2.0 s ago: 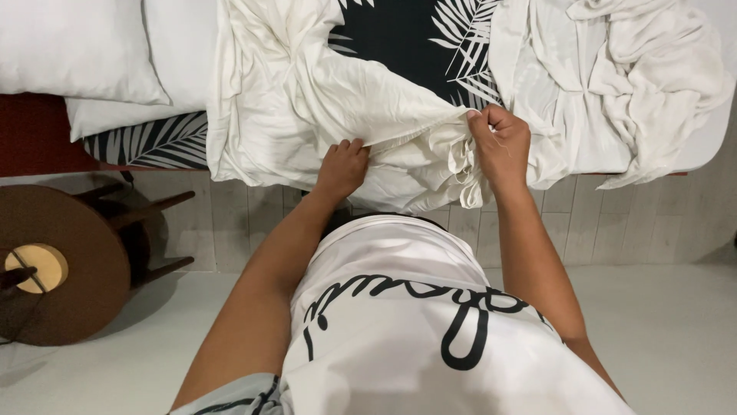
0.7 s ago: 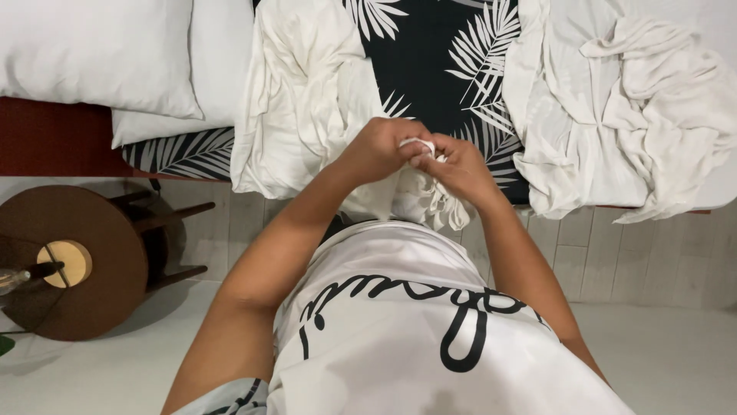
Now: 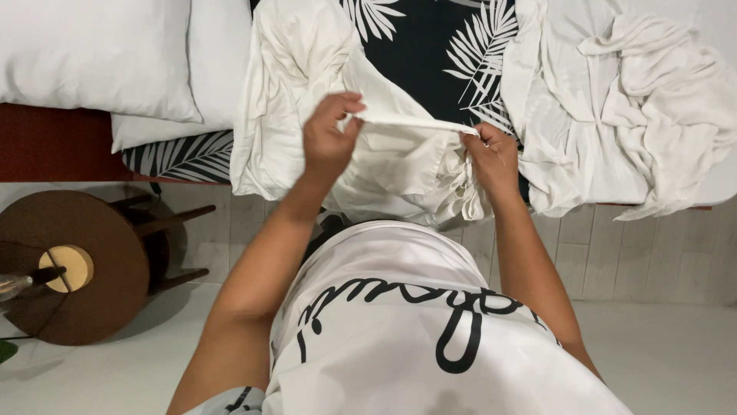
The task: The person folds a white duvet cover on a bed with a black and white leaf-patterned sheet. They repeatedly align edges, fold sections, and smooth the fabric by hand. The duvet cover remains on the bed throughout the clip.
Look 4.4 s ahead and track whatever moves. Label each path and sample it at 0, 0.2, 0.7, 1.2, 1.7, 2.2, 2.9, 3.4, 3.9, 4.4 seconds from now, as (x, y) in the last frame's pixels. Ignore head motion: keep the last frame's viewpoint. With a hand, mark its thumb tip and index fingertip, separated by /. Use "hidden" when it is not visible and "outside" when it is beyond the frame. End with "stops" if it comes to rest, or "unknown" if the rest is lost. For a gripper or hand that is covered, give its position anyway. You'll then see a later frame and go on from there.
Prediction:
white duvet cover: (346, 138) (336, 115) (343, 122) (348, 110) (355, 132) (358, 138) (361, 142) (364, 147) (334, 117) (338, 119)
left hand: (366, 121)/(365, 112) (373, 156)/(377, 156) (416, 191)/(416, 171) (366, 141)/(367, 133) (351, 106)/(350, 80) (359, 125)/(374, 83) (381, 118)/(377, 91) (381, 118)/(383, 90) (441, 160)/(440, 153) (445, 173)/(443, 153)
right hand: (464, 132)/(460, 142) (467, 125)/(460, 134) (469, 123)/(460, 126) (465, 133)/(459, 133) (460, 162)/(458, 160) (480, 158)/(477, 163) (479, 161)/(477, 164) (477, 165)/(475, 169) (435, 187)/(453, 136) (452, 183)/(452, 183)

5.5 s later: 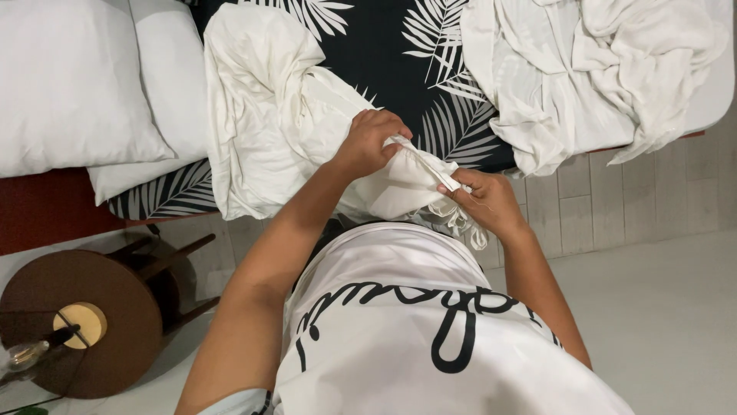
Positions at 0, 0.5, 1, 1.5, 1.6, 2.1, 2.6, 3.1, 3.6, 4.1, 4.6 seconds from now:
white duvet cover: (311, 127) (312, 127) (308, 125) (318, 115) (316, 116) (308, 129) (318, 130) (320, 122) (320, 114) stops
left hand: (396, 149)/(406, 139) (383, 127)/(394, 131) (373, 155)/(372, 147) (364, 152)/(362, 146) (364, 152)/(363, 145) (445, 164)/(435, 163) (404, 177)/(413, 161) (354, 173)/(355, 168) (342, 159)/(344, 150) (359, 151)/(354, 149) (352, 131)/(356, 132)
right hand: (440, 188)/(444, 187) (444, 189)/(449, 192) (464, 182)/(469, 189) (489, 160)/(486, 150) (492, 160)/(487, 149) (435, 178)/(435, 167) (452, 191)/(461, 189) (451, 197)/(465, 191) (451, 201)/(463, 195) stops

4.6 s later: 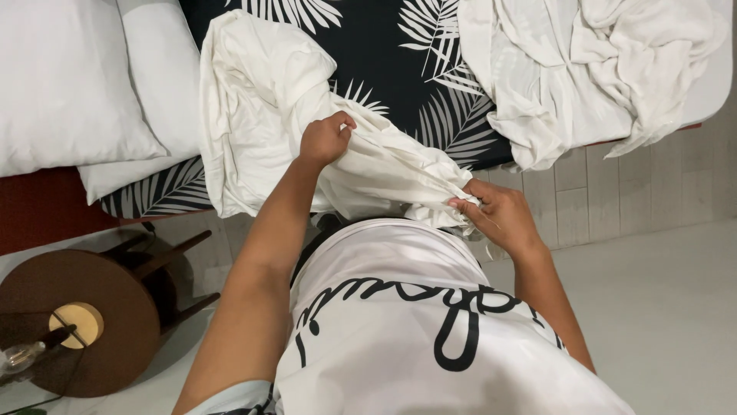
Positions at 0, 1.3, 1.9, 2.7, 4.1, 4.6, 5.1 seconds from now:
white duvet cover: (317, 110) (341, 157) (374, 156) (359, 155) (360, 149) (383, 147) (331, 144)
left hand: (349, 129)/(353, 130) (358, 126)/(352, 123) (373, 175)/(358, 165) (361, 144)/(346, 142) (270, 163)/(268, 156) (169, 161)/(143, 151) (398, 150)/(394, 143)
right hand: (449, 203)/(460, 196) (496, 174)/(505, 179) (510, 170)/(515, 175) (504, 155)/(513, 162) (538, 128)/(537, 130) (613, 121)/(608, 128) (487, 110)/(487, 111)

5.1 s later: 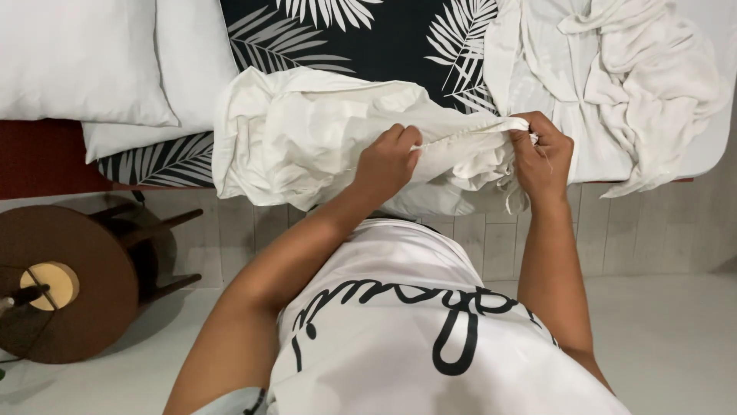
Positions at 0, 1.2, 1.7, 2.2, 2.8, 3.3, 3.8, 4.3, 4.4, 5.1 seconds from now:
white duvet cover: (351, 136) (359, 139) (357, 138) (393, 143) (371, 149) (331, 140) (365, 122) (368, 141) stops
left hand: (416, 151)/(414, 144) (440, 177)/(440, 162) (420, 170)/(427, 161) (385, 139)/(390, 133) (361, 130)/(352, 122) (432, 141)/(429, 139) (382, 158)/(376, 147) (348, 155)/(350, 150) (357, 170)/(361, 164) (345, 159)/(339, 157)
right hand: (512, 123)/(510, 123) (509, 136)/(508, 136) (512, 134)/(512, 134) (525, 138)/(525, 137) (497, 165)/(507, 169) (423, 157)/(428, 147) (470, 124)/(475, 134) (489, 107)/(493, 120) (490, 106)/(494, 120) (508, 116)/(510, 128)

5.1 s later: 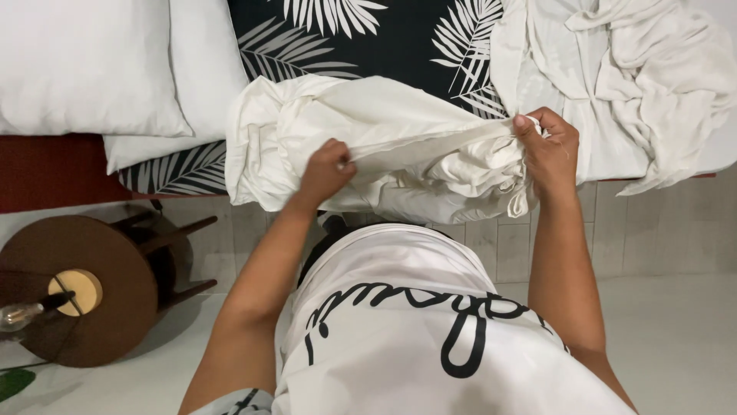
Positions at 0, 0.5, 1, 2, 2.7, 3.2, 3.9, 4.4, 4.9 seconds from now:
white duvet cover: (374, 144) (375, 148) (332, 144) (375, 146) (370, 150) (370, 152) (366, 144) (378, 147) outside
left hand: (352, 164)/(346, 162) (313, 136)/(307, 133) (431, 151)/(423, 140) (348, 137)/(349, 126) (327, 114)/(318, 102) (325, 120)/(322, 76) (203, 65)/(193, 52) (268, 129)/(272, 129) outside
right hand: (515, 118)/(517, 131) (508, 120)/(513, 145) (423, 157)/(420, 149) (508, 110)/(508, 113) (507, 122)/(507, 122) (503, 127)/(502, 127) (511, 131)/(511, 139) (503, 145)/(509, 129) outside

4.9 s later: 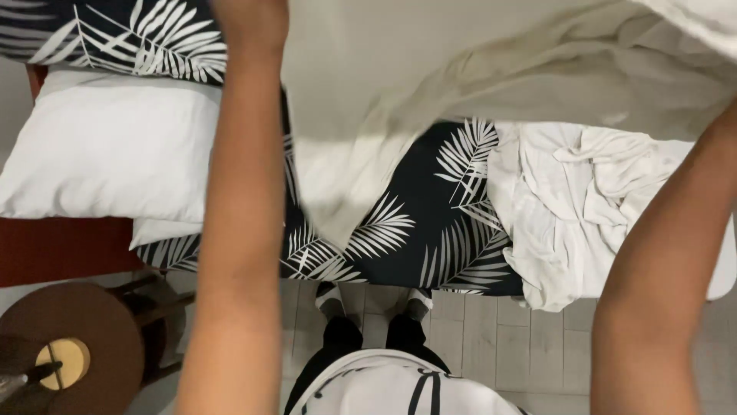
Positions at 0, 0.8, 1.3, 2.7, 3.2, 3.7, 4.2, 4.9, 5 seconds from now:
white duvet cover: (426, 75) (421, 190) (388, 113) (376, 198) (377, 193) (374, 204) (365, 204) (362, 211) (362, 213)
left hand: (325, 48)/(335, 37) (303, 225)/(301, 222) unknown
right hand: (693, 74)/(695, 63) (534, 228)/(537, 224) (631, 123)/(625, 119) (438, 266)/(437, 254) (437, 251)/(436, 240) (443, 262)/(443, 249) (425, 254)/(423, 250) (419, 252)/(417, 229) (418, 259)/(411, 223)

